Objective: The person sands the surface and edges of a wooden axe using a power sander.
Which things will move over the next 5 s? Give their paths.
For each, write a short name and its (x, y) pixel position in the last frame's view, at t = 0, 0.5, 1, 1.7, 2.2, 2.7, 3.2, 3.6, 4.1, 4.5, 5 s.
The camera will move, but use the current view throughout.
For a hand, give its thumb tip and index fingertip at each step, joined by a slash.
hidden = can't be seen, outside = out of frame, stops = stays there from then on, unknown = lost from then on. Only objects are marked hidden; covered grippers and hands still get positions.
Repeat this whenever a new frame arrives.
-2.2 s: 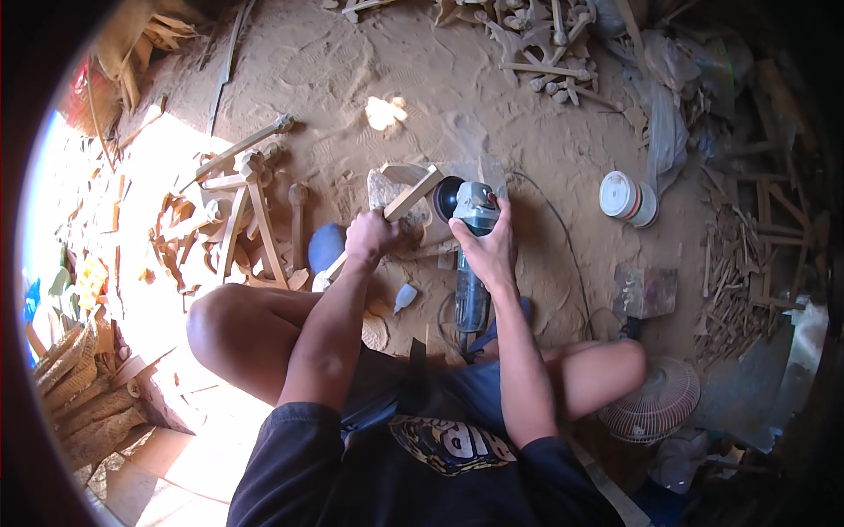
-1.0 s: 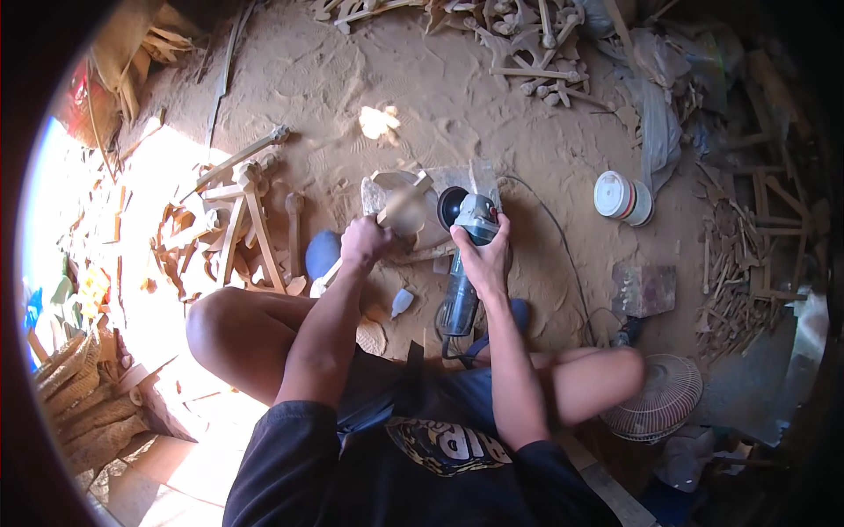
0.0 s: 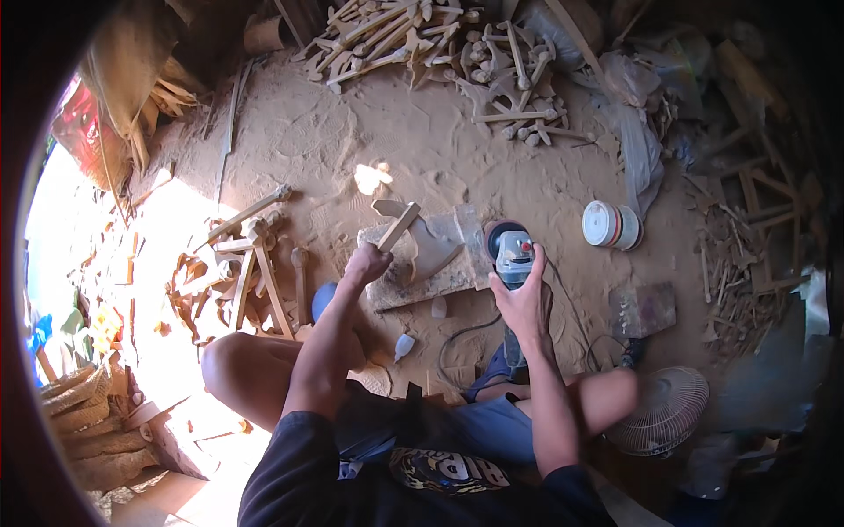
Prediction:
wooden axe: (390, 238) (401, 252) (405, 257) stops
power sander (angle grinder with sanding disc): (514, 273) (481, 300) (458, 304) (466, 303) (463, 325) (471, 283) (454, 273) (448, 277) (457, 294) (470, 286) (453, 276)
left hand: (397, 256)/(387, 257) (398, 260)/(393, 268) (407, 266)/(398, 274) (410, 266)/(401, 276) (408, 266)/(399, 277) stops
right hand: (502, 278)/(546, 247) (461, 305)/(498, 269) (441, 310)/(472, 275) (447, 308)/(481, 272) (447, 331)/(477, 298) (451, 288)/(488, 256) (436, 278)/(470, 242) (431, 283)/(465, 245) (440, 298)/(476, 263) (450, 290)/(488, 260) (434, 282)/(471, 250)

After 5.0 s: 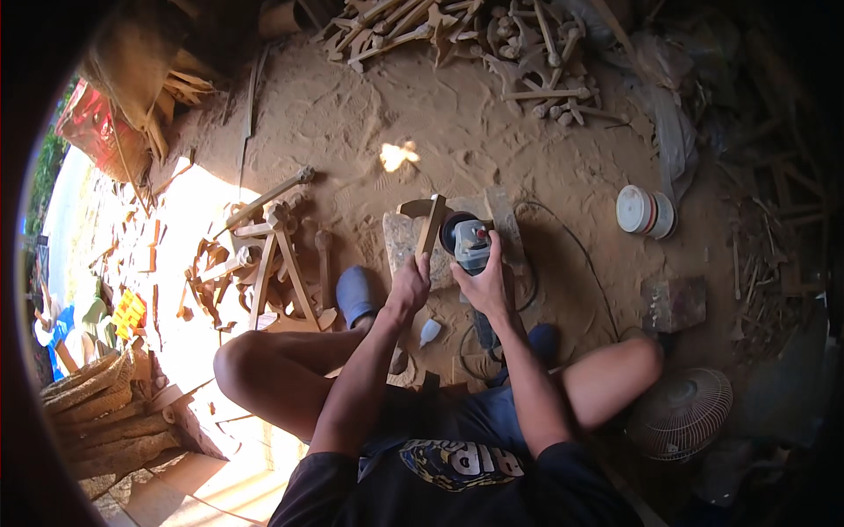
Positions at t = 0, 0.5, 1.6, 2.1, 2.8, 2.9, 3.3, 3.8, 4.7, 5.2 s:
wooden axe: (427, 240) (429, 241) (425, 241) (426, 242) (418, 244) (414, 240) (438, 216) (478, 236) (482, 244) (482, 245)
power sander (angle grinder with sanding disc): (475, 260) (479, 263) (497, 289) (482, 308) (558, 302) (556, 300) (585, 309) (575, 306) (522, 302) (530, 299)
left hand: (427, 256)/(418, 264) (430, 255)/(421, 264) (424, 252)/(419, 262) (426, 253)/(423, 263) (412, 280)/(408, 275) (411, 275)/(406, 269) (415, 239)/(412, 226) (460, 282)/(453, 255) (474, 288)/(455, 255) (476, 288)/(454, 258)
right hand: (455, 267)/(494, 231) (459, 269)/(497, 234) (477, 291)/(516, 259) (465, 314)/(499, 279) (540, 299)/(583, 279) (536, 300)/(579, 278) (566, 304)/(608, 286) (554, 306)/(597, 284) (504, 306)/(539, 270) (514, 304)/(550, 270)

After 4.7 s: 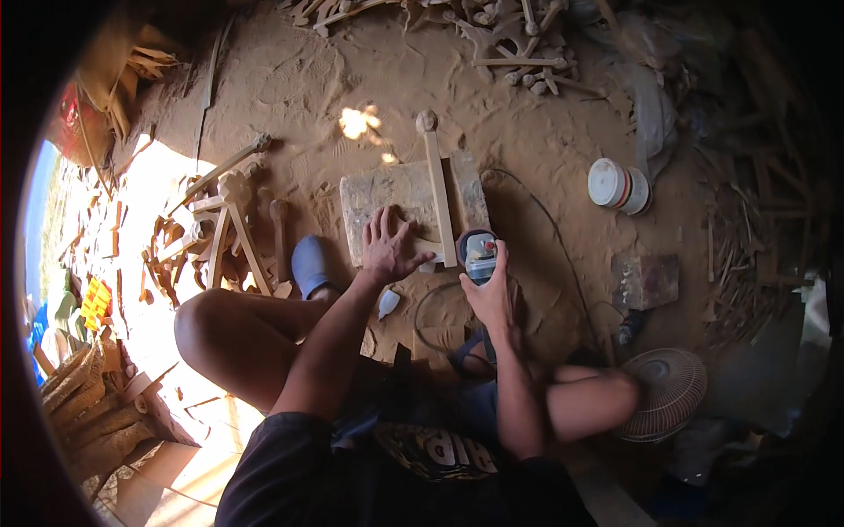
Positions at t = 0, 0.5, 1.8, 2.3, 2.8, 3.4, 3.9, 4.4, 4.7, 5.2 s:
wooden axe: (442, 211) (441, 212) (440, 210) (445, 212) (439, 208) (438, 202) (431, 211) (432, 212) (433, 212) (414, 200)
power sander (angle grinder with sanding disc): (483, 273) (492, 269) (496, 259) (499, 271) (509, 268) (466, 264) (462, 268) (459, 272) (458, 270) (486, 251)
left hand: (432, 258)/(413, 223) (435, 258)/(412, 225) (433, 257)/(410, 225) (436, 259)/(415, 227) (412, 244)/(379, 219) (391, 222)/(378, 196) (387, 227)/(376, 209) (388, 227)/(376, 209) (389, 227)/(377, 210) (370, 220)/(361, 211)
right hand: (464, 277)/(502, 240) (475, 275)/(514, 239) (479, 261)/(515, 230) (479, 268)/(519, 239) (490, 270)/(534, 242) (449, 272)/(484, 233) (446, 275)/(481, 234) (441, 277)/(475, 236) (444, 274)/(473, 232) (467, 256)/(509, 220)

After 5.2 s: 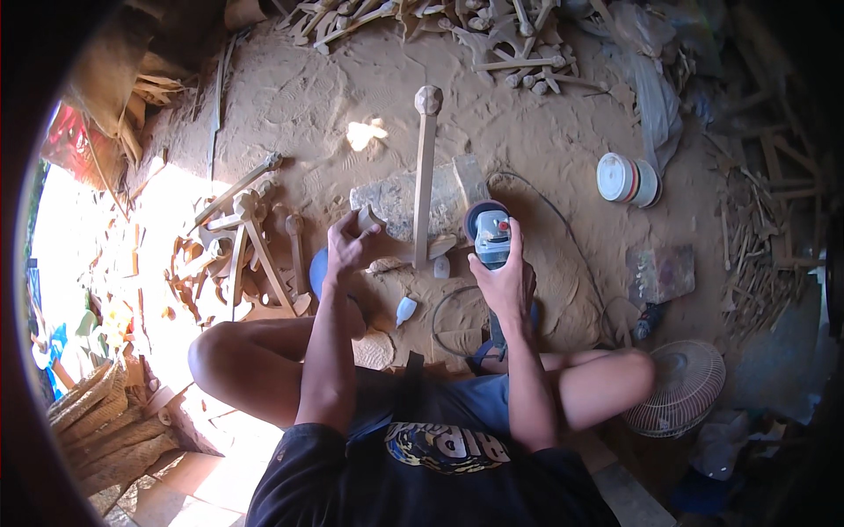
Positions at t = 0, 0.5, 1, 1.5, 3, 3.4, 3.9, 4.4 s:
wooden axe: (422, 208) (418, 198) (418, 200) (375, 187) (441, 227) stops
power sander (angle grinder with sanding disc): (493, 253) (473, 253) (484, 247) (536, 248) (472, 293) (469, 295) (484, 282) (512, 259)
left hand: (380, 230)/(372, 222) (375, 223)/(359, 207) (376, 221)/(364, 208) (346, 211)/(355, 198) (417, 264)/(417, 257) stops
right hand: (476, 259)/(514, 221) (454, 255)/(488, 219) (465, 255)/(499, 216) (513, 244)/(564, 216) (461, 306)/(485, 260) (460, 307)/(480, 264) (471, 295)/(498, 251) (492, 261)/(531, 225)

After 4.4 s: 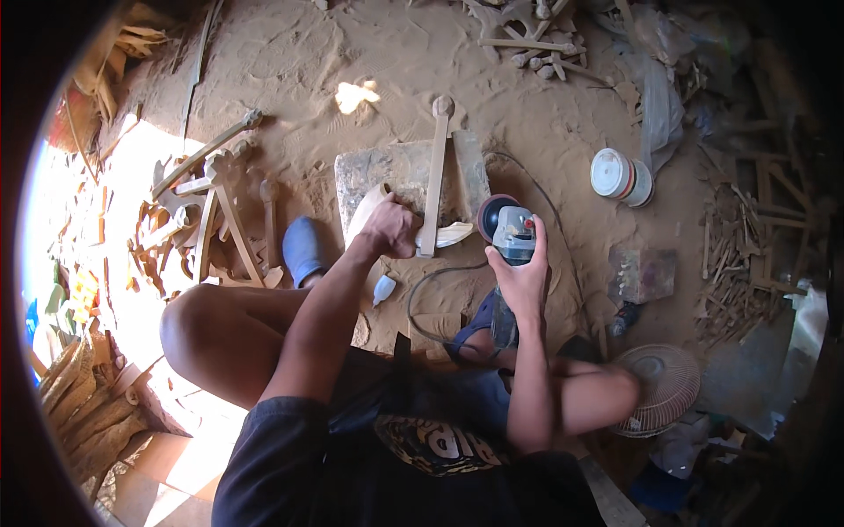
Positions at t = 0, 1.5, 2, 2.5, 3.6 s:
wooden axe: (433, 202) (393, 117) (415, 234) stops
power sander (angle grinder with sanding disc): (512, 250) (616, 243) (533, 225) (461, 221) (477, 242)
left hand: (403, 243)/(406, 236) (360, 123)/(357, 104) (396, 206)/(399, 193) (411, 196)/(401, 203) (411, 193)/(401, 201)
right hand: (491, 251)/(535, 217) (607, 236)/(643, 217) (508, 229)/(563, 186) (444, 232)/(481, 188) (457, 249)/(499, 217)

